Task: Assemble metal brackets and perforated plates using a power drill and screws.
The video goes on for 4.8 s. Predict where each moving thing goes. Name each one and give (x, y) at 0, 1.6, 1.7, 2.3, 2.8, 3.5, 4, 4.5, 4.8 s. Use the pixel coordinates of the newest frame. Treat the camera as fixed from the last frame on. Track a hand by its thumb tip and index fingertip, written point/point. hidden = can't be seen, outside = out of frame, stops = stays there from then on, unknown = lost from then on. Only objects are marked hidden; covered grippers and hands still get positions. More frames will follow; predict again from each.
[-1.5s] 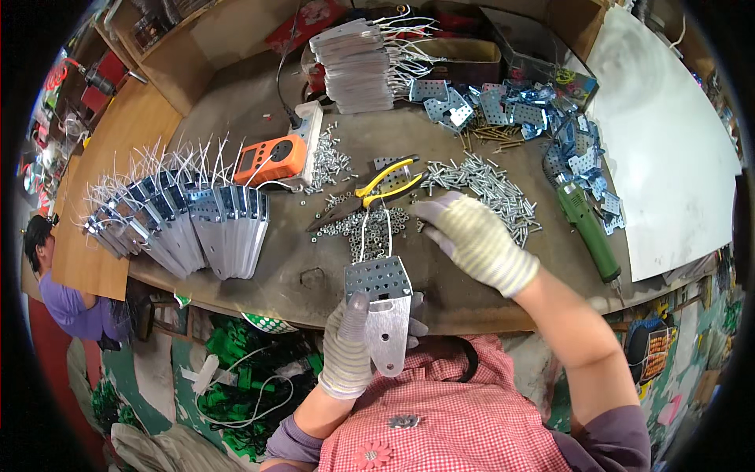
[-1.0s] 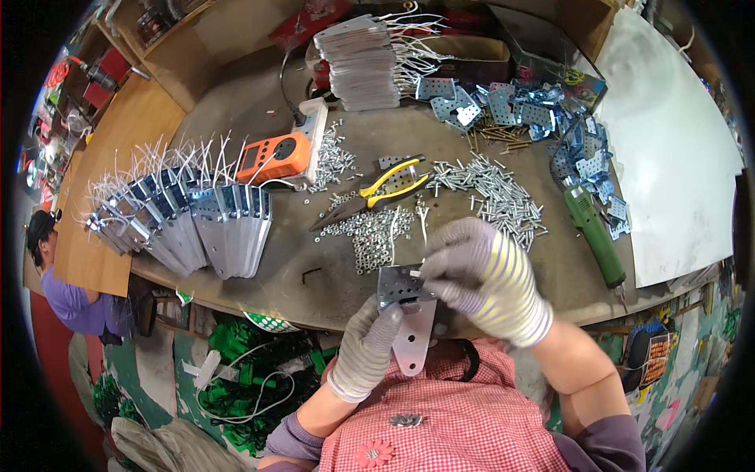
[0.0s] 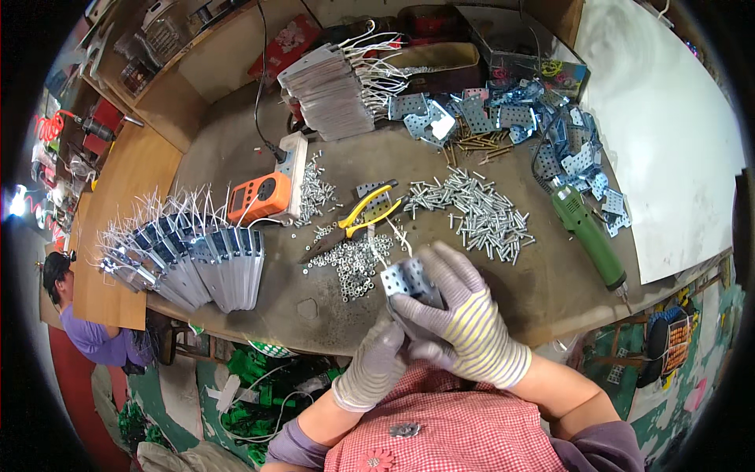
wired metal plate with perforated bracket: (415, 301) (412, 328) (412, 328) (420, 323) (426, 324) (423, 326) (428, 327) (423, 330) (423, 331)
green electric screwdriver: (589, 236) (589, 236) (589, 236) (589, 236) (587, 227) (534, 278) stops
left hand: (432, 333)/(435, 300) (375, 296)/(374, 285) (373, 296)/(373, 285) (431, 331)/(401, 279) (436, 328)/(408, 276) (435, 330)/(400, 277) (392, 319)/(367, 284) (348, 303)/(340, 299) (404, 328)/(398, 320)
right hand: (414, 341)/(400, 302) (435, 368)/(410, 290) (434, 369)/(408, 290) (421, 367)/(428, 303) (590, 261)/(613, 215) (560, 257)/(548, 244) (560, 259)/(548, 227) stops

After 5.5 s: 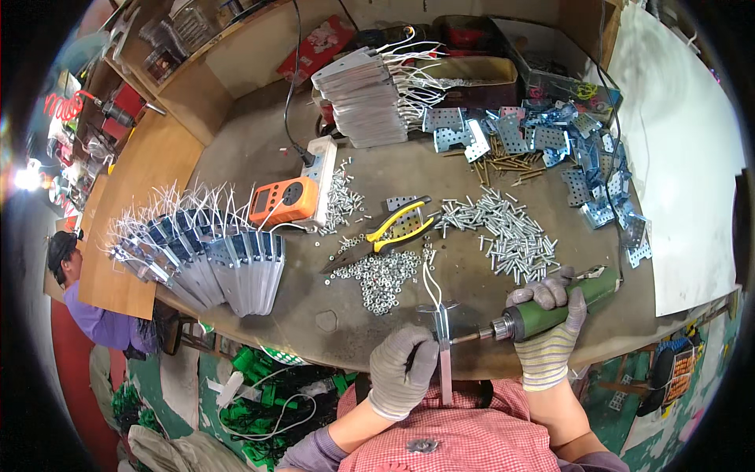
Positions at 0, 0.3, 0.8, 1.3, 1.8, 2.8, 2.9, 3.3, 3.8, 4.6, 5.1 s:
wired metal plate with perforated bracket: (445, 349) (444, 349) (444, 350) (444, 346) (440, 349) (438, 346) (439, 345) (439, 346) (425, 342) (428, 331) (426, 331)
yellow-handled pliers: (382, 236) (382, 236) (382, 236) (399, 225) (347, 301) (349, 205) (417, 189) (400, 230) stops
left hand: (433, 343)/(431, 343) (435, 338)/(430, 341) (435, 339)/(433, 341) (400, 244)/(391, 221) (393, 315)/(383, 227) (447, 251)/(425, 210) (442, 215)/(425, 189) (409, 254)/(399, 245) (419, 385)/(407, 346) (328, 281)/(320, 278) (410, 346)/(406, 339)
right hand: (581, 288)/(570, 279) (579, 288)/(569, 272) (579, 291)/(567, 283) (580, 289)/(566, 258) (578, 289)/(565, 258) (589, 288)/(564, 259) (591, 288)/(562, 257) (591, 288)/(561, 257) (587, 291)/(568, 260) (581, 293)/(563, 264) (581, 294)/(563, 266)

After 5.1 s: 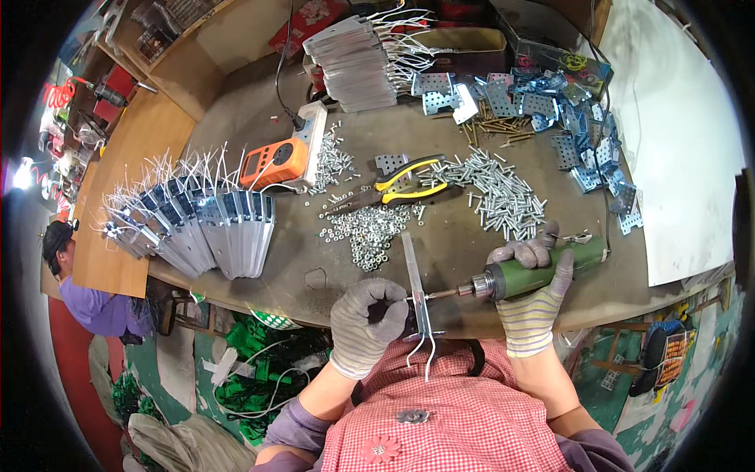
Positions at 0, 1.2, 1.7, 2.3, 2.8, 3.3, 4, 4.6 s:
wired metal plate with perforated bracket: (416, 289) (413, 289) (414, 289) (415, 292) (420, 288) (409, 309) (215, 236) (215, 236)
green electric screwdriver: (538, 269) (534, 268) (534, 268) (532, 267) (538, 262) (550, 254) (610, 218) (623, 239)
flat metal plate with white wires: hidden hidden hidden hidden hidden hidden (341, 22) (392, 9)
left hand: (400, 304)/(397, 297) (400, 302)/(397, 292) (403, 304)/(398, 294) (413, 293)/(407, 297) (420, 292)/(415, 294) (407, 292)/(411, 273) (316, 170)/(286, 140) (388, 82)/(376, 46)
right hand: (572, 253)/(553, 225) (569, 250)/(547, 226) (568, 251)/(547, 229) (565, 245)/(546, 239) (563, 241)/(548, 238) (589, 236)/(562, 226) (612, 255)/(626, 206) (504, 138)/(498, 129)

